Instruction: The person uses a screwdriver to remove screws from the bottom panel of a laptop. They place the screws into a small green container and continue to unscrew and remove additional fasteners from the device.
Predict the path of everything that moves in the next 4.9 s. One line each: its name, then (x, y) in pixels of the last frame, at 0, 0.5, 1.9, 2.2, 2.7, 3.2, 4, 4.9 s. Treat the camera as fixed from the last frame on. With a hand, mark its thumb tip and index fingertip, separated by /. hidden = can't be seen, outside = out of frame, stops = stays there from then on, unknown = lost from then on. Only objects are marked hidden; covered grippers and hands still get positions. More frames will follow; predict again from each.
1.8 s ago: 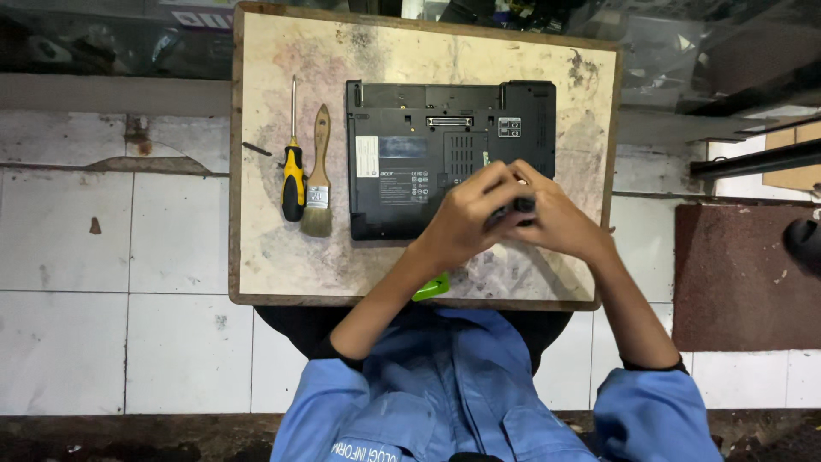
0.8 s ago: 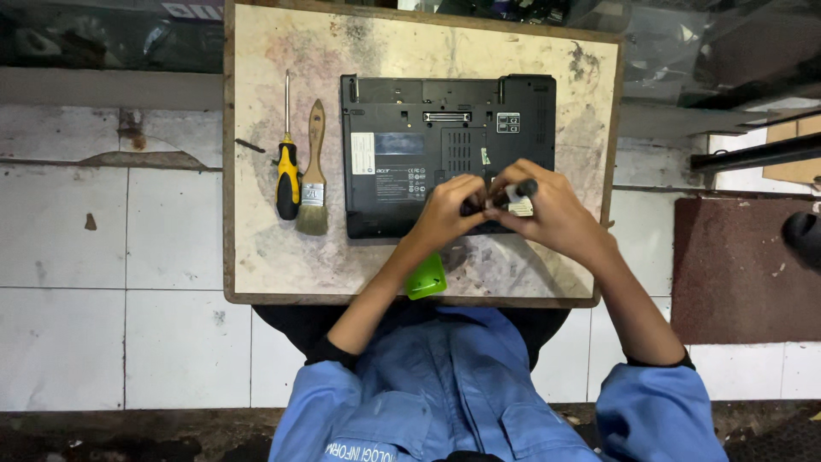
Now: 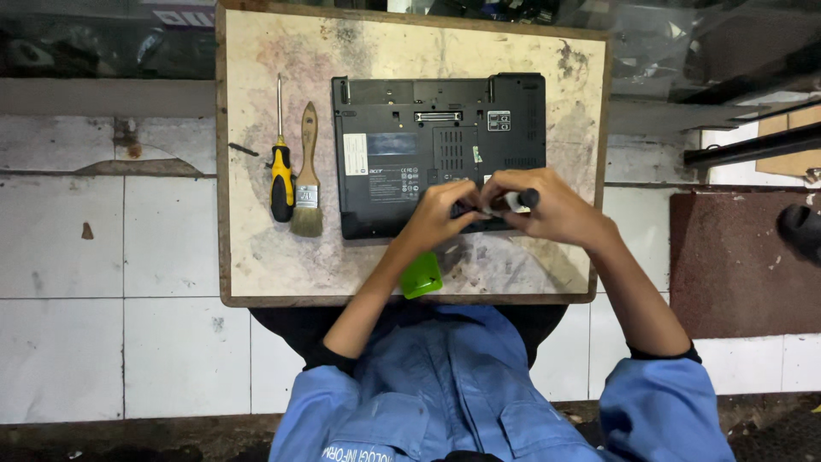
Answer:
black and silver precision screwdriver: (505, 203) (502, 201) (497, 189) (499, 199) (497, 183) (504, 187) (500, 184) (499, 182)
left hand: (485, 222)/(481, 210) (476, 220)/(477, 211) (485, 225)/(483, 200) (488, 219)/(478, 209) (497, 222)/(484, 201) (459, 218)/(467, 201) (479, 200)/(494, 193) (489, 207)/(494, 197)
right hand: (493, 227)/(488, 212) (486, 225)/(486, 206) (482, 213)/(482, 192) (480, 221)/(481, 198) (486, 210)/(489, 185) (503, 204)/(504, 181) (497, 199)/(500, 174) (491, 198)/(498, 176)

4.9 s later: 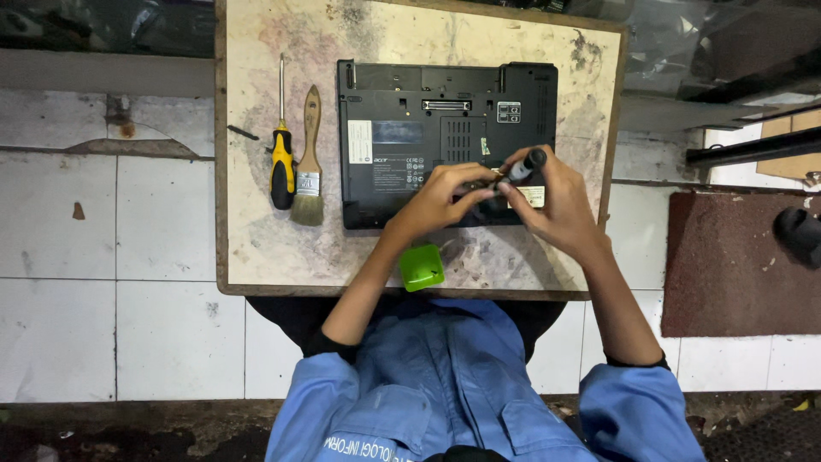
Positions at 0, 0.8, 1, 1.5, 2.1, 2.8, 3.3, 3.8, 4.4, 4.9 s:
black and silver precision screwdriver: (509, 177) (513, 188) (502, 192) (479, 199) (480, 195) (531, 205) (555, 209) (544, 219) (545, 214) (549, 210)
left hand: (497, 202)/(503, 192) (502, 212)/(503, 192) (495, 212)/(506, 197) (492, 220)/(492, 207) (504, 223)/(503, 186) (494, 226)/(506, 211) (472, 211)/(474, 171) (472, 215)/(468, 154) (468, 207)/(467, 154) (462, 197)/(462, 154)
right hand: (500, 193)/(508, 171) (514, 213)/(513, 181) (516, 205)/(499, 195) (510, 218)/(499, 192) (514, 211)/(505, 201) (526, 215)/(533, 193) (544, 204)/(559, 206) (532, 214)/(550, 216) (531, 211)/(550, 212) (525, 204)/(546, 206)

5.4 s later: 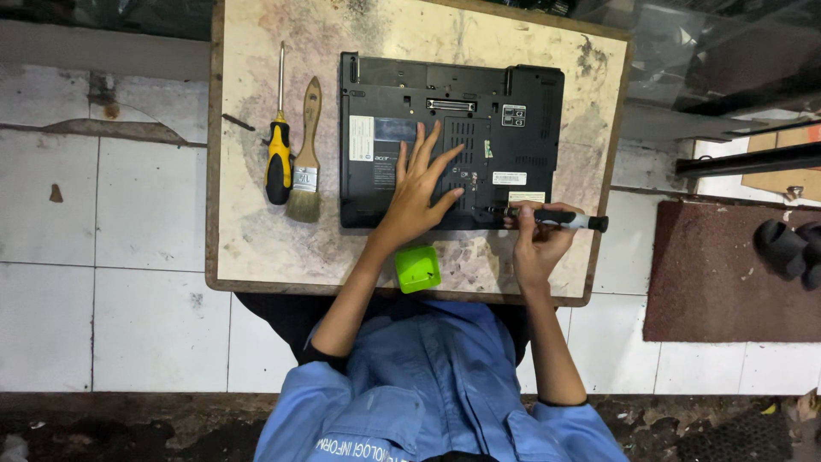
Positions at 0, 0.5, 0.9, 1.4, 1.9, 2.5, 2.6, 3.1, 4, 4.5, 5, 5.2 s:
black and silver precision screwdriver: (549, 217) (544, 206) (513, 201) (507, 192) (511, 197) (505, 195) (513, 194) (520, 193) (584, 193) (594, 200) (544, 212) (538, 215)
left hand: (463, 197)/(467, 155) (464, 196)/(468, 154) (485, 219)/(501, 195) (489, 213)/(496, 207) (489, 217)/(498, 198) (503, 222)/(492, 201) (501, 219)/(502, 198) (504, 221)/(504, 203) (449, 205)/(449, 176) (461, 211)/(468, 208) (474, 202)/(481, 195) (471, 210)/(479, 207)
right hand: (519, 209)/(541, 211) (514, 208)/(531, 203) (505, 221)/(505, 196) (499, 212)/(500, 189) (498, 218)/(499, 198) (496, 221)/(499, 198) (503, 215)/(504, 191) (506, 219)/(507, 183) (585, 195)/(626, 180) (604, 225)/(595, 219) (539, 239)/(532, 217) (536, 244)/(530, 229)

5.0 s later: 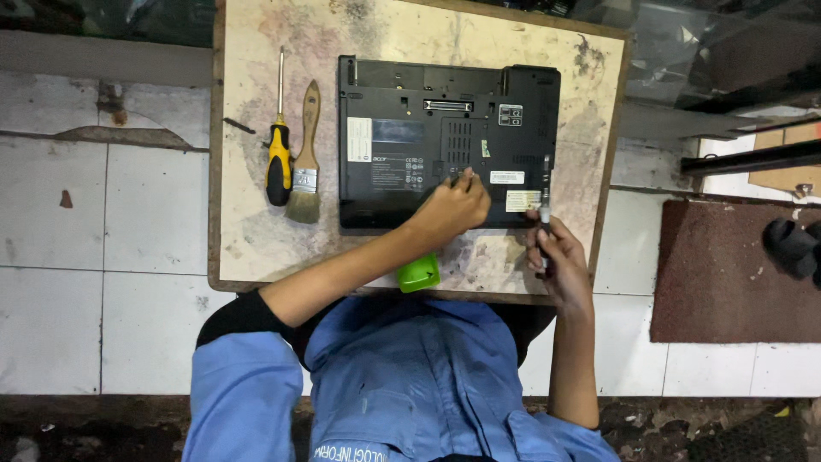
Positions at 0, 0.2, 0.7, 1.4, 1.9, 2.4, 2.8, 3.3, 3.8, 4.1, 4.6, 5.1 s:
black and silver precision screwdriver: (544, 213) (538, 217) (584, 201) (557, 197) stops
yellow and black flathead screwdriver: (280, 139) (280, 139) (280, 141) (498, 260) (514, 277) (513, 278) (533, 248) (530, 262) (513, 280) (617, 261) (540, 254) (551, 240)
left hand: (474, 204)/(481, 198) (471, 213)/(479, 209) (299, 178)/(263, 163) (479, 290)/(478, 262) (439, 220)/(439, 191) (443, 205)/(442, 176) (450, 214)/(446, 181) (457, 228)/(445, 179) (460, 230)/(451, 180) (459, 225)/(445, 173) (471, 217)/(445, 165) (470, 217)/(444, 157)
right hand: (539, 240)/(532, 218) (536, 245)/(531, 231) (579, 232)/(589, 215) (503, 264)/(497, 250) (506, 296)/(510, 280) (506, 294)/(503, 279) (511, 242)/(511, 251) (525, 273)/(523, 267) (510, 311)/(509, 276) (601, 278)/(615, 262) (535, 270)/(532, 253) (550, 258)/(541, 246)

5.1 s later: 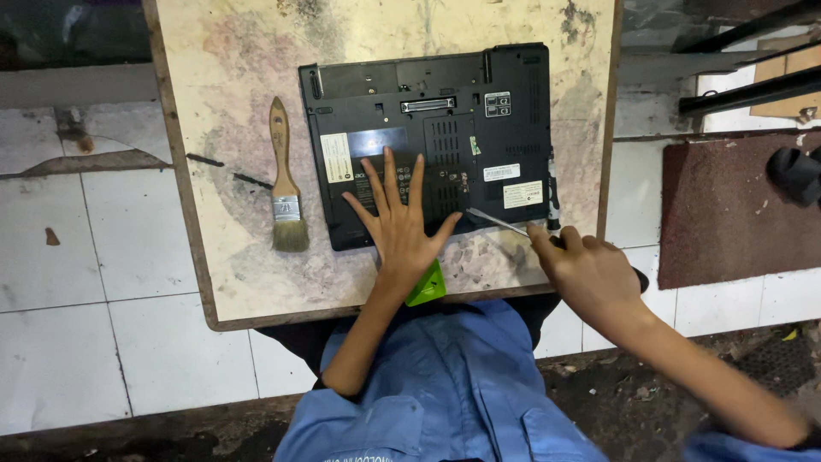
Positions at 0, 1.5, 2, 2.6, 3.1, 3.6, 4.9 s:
yellow and black flathead screwdriver: (549, 241) (536, 261) (539, 255) (533, 258) (516, 261) (513, 270) (517, 259)
left hand: (461, 221)/(424, 164) (473, 228)/(464, 199) (471, 227)/(470, 204) (470, 226)/(474, 216) (452, 225)/(460, 217) stops
right hand: (551, 258)/(539, 245) (527, 264)/(517, 249) (532, 262)/(528, 249) (530, 271)/(525, 250) (504, 269)/(499, 255) (504, 271)/(490, 255) (511, 264)/(505, 251)

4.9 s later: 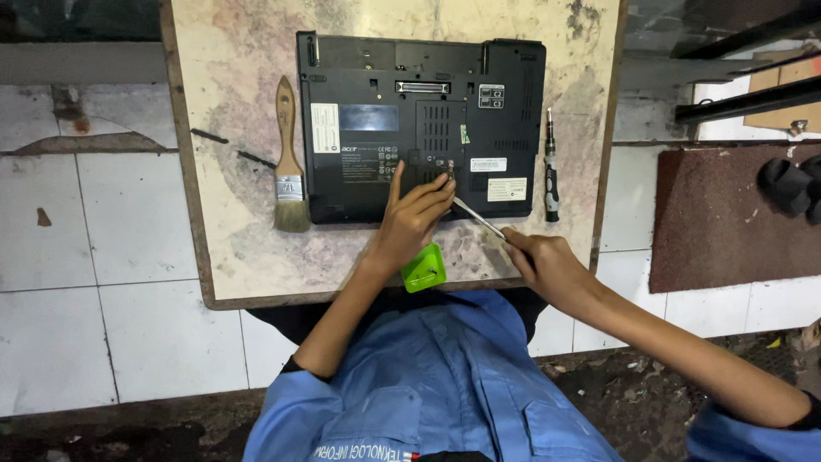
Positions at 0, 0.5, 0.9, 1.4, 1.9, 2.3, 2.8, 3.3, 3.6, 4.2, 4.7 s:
black and silver precision screwdriver: (550, 171) (550, 171) (550, 171) (550, 171) (550, 171) (550, 171) (550, 171) (576, 177) (591, 221) (504, 212) (501, 217)
yellow and black flathead screwdriver: (516, 248) (514, 250) (514, 249) (515, 247) (511, 250) (497, 258) (499, 260) (499, 268) stops
left hand: (453, 214)/(458, 205) (453, 214)/(456, 203) (454, 213)/(458, 202) (454, 215)/(457, 201) (453, 212)/(455, 202) (451, 215)/(454, 199) (437, 221)/(440, 201) (418, 230)/(421, 213) (437, 232)/(439, 207) stops
right hand: (509, 253)/(503, 241) (508, 255)/(497, 241) (506, 255)/(499, 240) (509, 259)/(508, 244) (508, 266)/(504, 244) (486, 260)/(480, 241) (487, 278)/(491, 247) (581, 196)/(591, 192) (628, 218)/(613, 199) (537, 206)/(532, 188) (534, 212)/(529, 194)

